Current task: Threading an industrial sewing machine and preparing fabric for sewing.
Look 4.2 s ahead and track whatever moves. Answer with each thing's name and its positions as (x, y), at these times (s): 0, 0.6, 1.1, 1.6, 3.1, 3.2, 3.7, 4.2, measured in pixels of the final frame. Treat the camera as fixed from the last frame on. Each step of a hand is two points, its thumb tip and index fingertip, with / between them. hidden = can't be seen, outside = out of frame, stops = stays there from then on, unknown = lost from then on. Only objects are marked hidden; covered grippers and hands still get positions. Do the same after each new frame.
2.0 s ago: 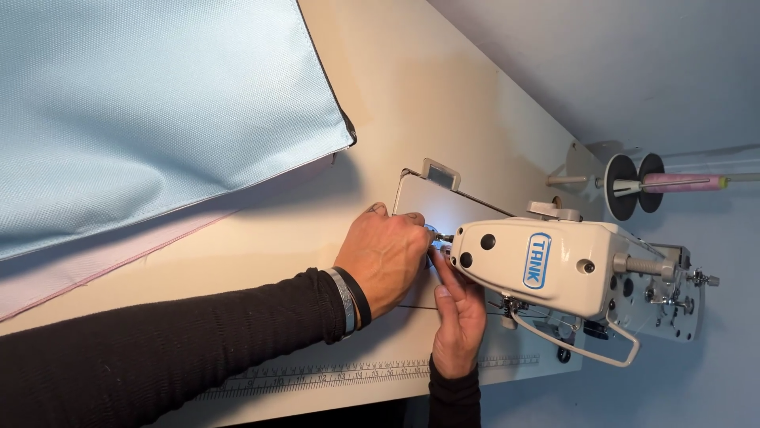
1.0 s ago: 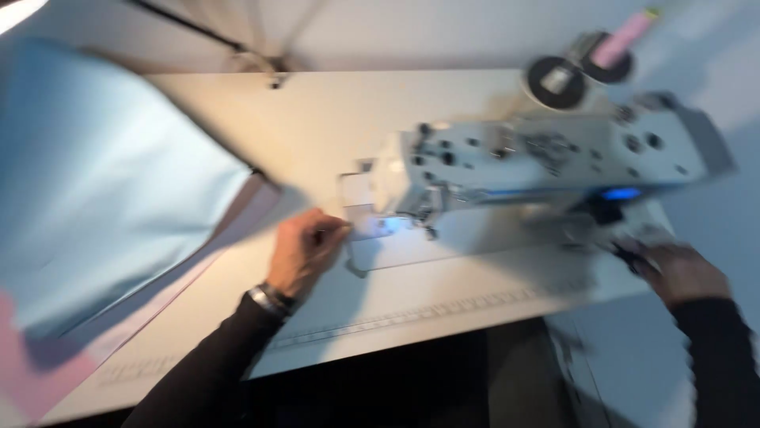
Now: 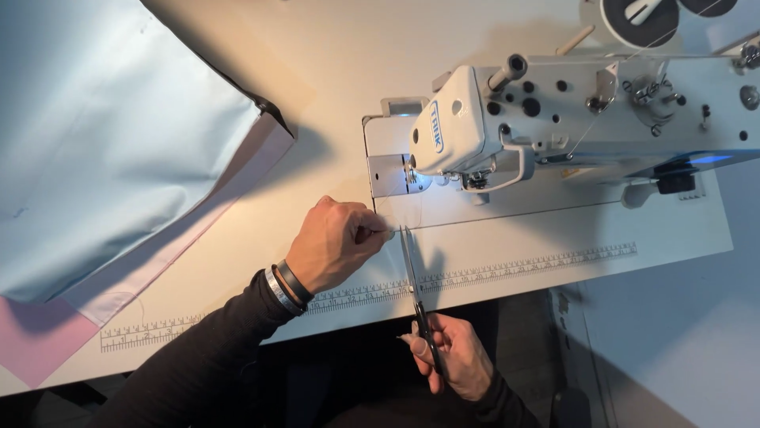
black-handled scissors: (419, 309) (415, 307) (459, 313) (688, 259) (648, 224) stops
pink sewing thread: (393, 227) (389, 228) (392, 229) (385, 200) (390, 159) (391, 158) (387, 158) (385, 158)
left hand: (384, 235)/(383, 232) (381, 240)/(379, 239) (380, 238)/(379, 237) (377, 203)/(373, 201) (387, 176)/(375, 178) (385, 176)/(374, 180) (378, 178)/(372, 183) (372, 180)/(371, 184)
right hand: (411, 333)/(421, 353) (409, 334)/(417, 349) (451, 341)/(451, 348) (665, 261)/(662, 277) (419, 196)/(410, 170) stops

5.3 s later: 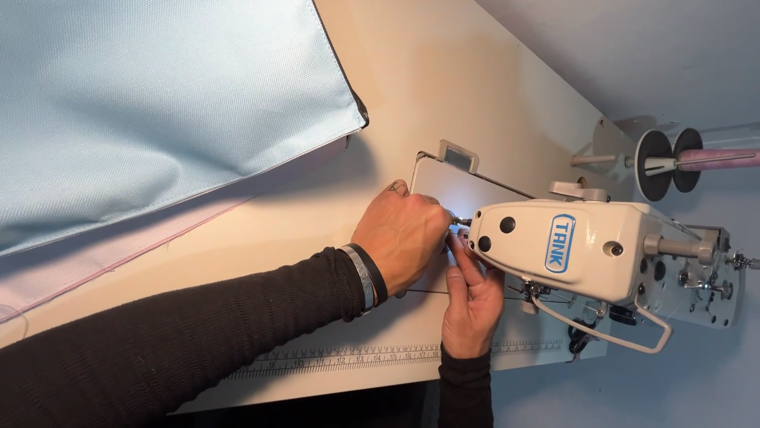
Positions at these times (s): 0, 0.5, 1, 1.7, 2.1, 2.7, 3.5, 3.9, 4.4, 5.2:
pink sewing thread: (451, 225) (454, 225) (459, 227) (461, 233) (462, 235) (458, 240) stops
left hand: (427, 240)/(425, 239) (430, 239)/(425, 239) (445, 236)/(432, 240) (456, 239)/(446, 235) (459, 239)/(447, 237) (457, 242)/(447, 242) (454, 241)/(445, 241) stops
right hand: (450, 271)/(455, 241) (452, 272)/(458, 240) (486, 273)/(505, 256) (447, 250)/(472, 234) (437, 248)/(455, 225) (492, 224)/(467, 188) (462, 228)/(454, 187) (489, 220)/(459, 184) (487, 207)/(454, 181) (481, 208)/(450, 185)

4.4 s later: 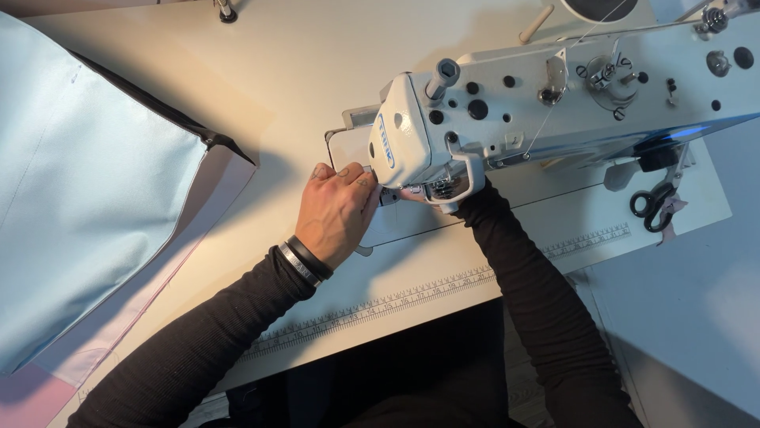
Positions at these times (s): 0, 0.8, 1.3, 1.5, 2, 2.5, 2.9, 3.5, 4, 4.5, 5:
pink sewing thread: (379, 182) (380, 183) (381, 181) (378, 187) (368, 204) (364, 208) (371, 218) (362, 197) (376, 170) (366, 163) (362, 165)
left hand: (376, 187)/(367, 192) (378, 188)/(369, 193) (379, 192)/(372, 192) (370, 196)/(367, 196) (357, 211)/(362, 213) (354, 211)/(355, 210) (360, 224)/(361, 222) (359, 204)/(358, 200) (371, 181)/(362, 189) (364, 181)/(357, 185) (356, 184)/(351, 190)
right hand: (451, 132)/(412, 130) (455, 136)/(415, 135) (407, 193)/(411, 149) (409, 198)/(413, 157) (362, 228)/(373, 210) (372, 234)/(376, 215) (377, 220)/(381, 212) (356, 275)/(346, 250) (419, 201)/(414, 179) (405, 200)/(397, 172) (412, 202)/(410, 167)

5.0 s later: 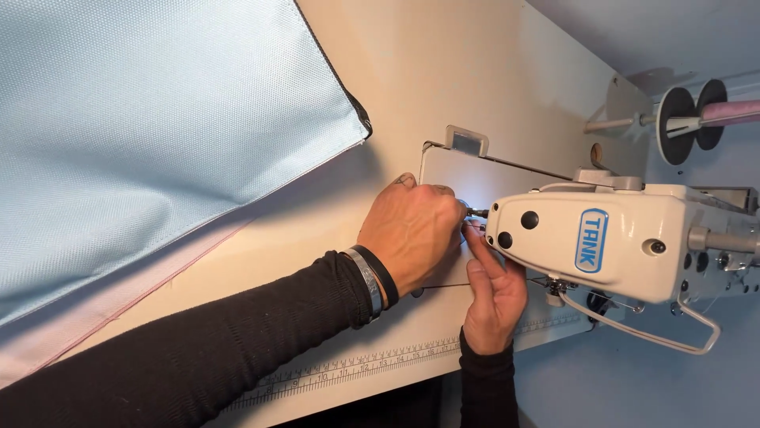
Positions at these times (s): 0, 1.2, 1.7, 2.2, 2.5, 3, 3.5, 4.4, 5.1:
pink sewing thread: (465, 215) (459, 213) (460, 211) (461, 210) (462, 210) (462, 210) (461, 211) (467, 211) (463, 232)
left hand: (447, 230)/(437, 233) (438, 227)/(427, 235) (435, 226)/(428, 232) (438, 224)/(429, 232) (441, 224)/(430, 230) (443, 225)/(430, 232) (444, 224)/(433, 231) (453, 229)/(436, 227) (458, 235)/(452, 232)
right hand: (473, 264)/(482, 227) (474, 260)/(488, 227) (475, 259)/(488, 226) (476, 259)/(487, 225) (474, 258)/(485, 224) (475, 260)/(484, 224) (476, 259)/(488, 224) (474, 260)/(477, 227) (481, 269)/(488, 251)

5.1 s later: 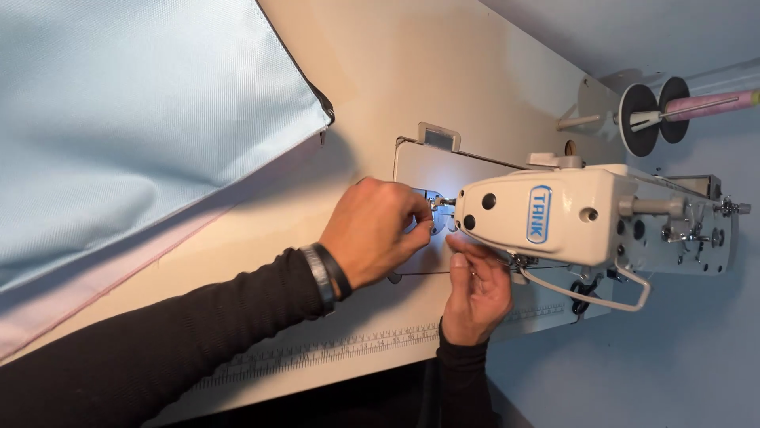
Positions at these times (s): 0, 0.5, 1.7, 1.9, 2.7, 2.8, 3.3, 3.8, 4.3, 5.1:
pink sewing thread: (432, 225) (429, 261) (430, 225) (436, 219) (429, 198) (424, 199) stops
left hand: (427, 228)/(422, 225) (420, 260)/(423, 259) (423, 228)/(417, 231) (427, 225)/(420, 228) (420, 213)/(412, 214) (414, 214)/(407, 216) (400, 219)/(398, 223) stops
right hand: (455, 260)/(462, 242) (406, 265)/(421, 263) (456, 253)/(455, 232) (457, 252)/(454, 228) (442, 243)/(442, 215) (440, 244)/(446, 213) (439, 243)/(440, 215) stops

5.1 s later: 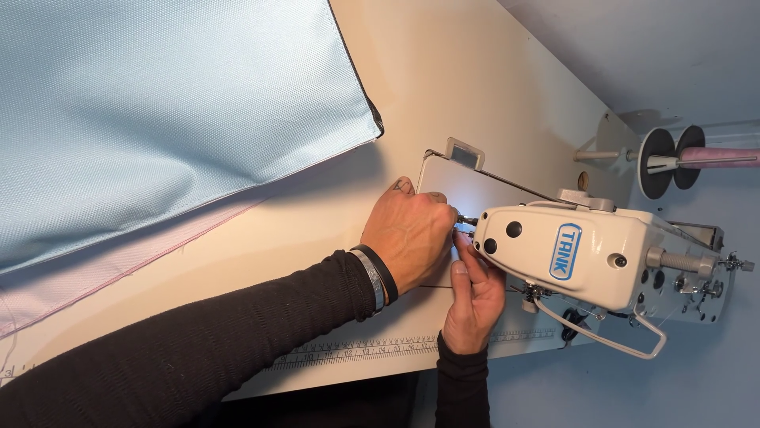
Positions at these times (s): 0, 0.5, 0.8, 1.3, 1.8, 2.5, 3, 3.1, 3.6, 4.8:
pink sewing thread: (457, 221) (458, 221) (458, 220) (460, 220) (457, 219) (457, 218) (462, 221) (466, 220) (472, 230) (486, 288)
left hand: (439, 238)/(430, 237) (442, 238)/(433, 236) (446, 238)/(436, 235) (445, 237)/(434, 235) (442, 240)/(433, 235) (442, 238)/(435, 232) (450, 238)/(437, 235) (453, 237)/(441, 234) (464, 232)/(448, 235) (472, 346)/(468, 343)
right hand: (456, 264)/(463, 239) (456, 264)/(463, 237) (457, 265)/(465, 239) (457, 265)/(464, 239) (456, 264)/(461, 239) (455, 263)/(460, 237) (460, 264)/(464, 238) (462, 264)/(467, 238) (462, 245)/(469, 233) (431, 317)/(441, 304)

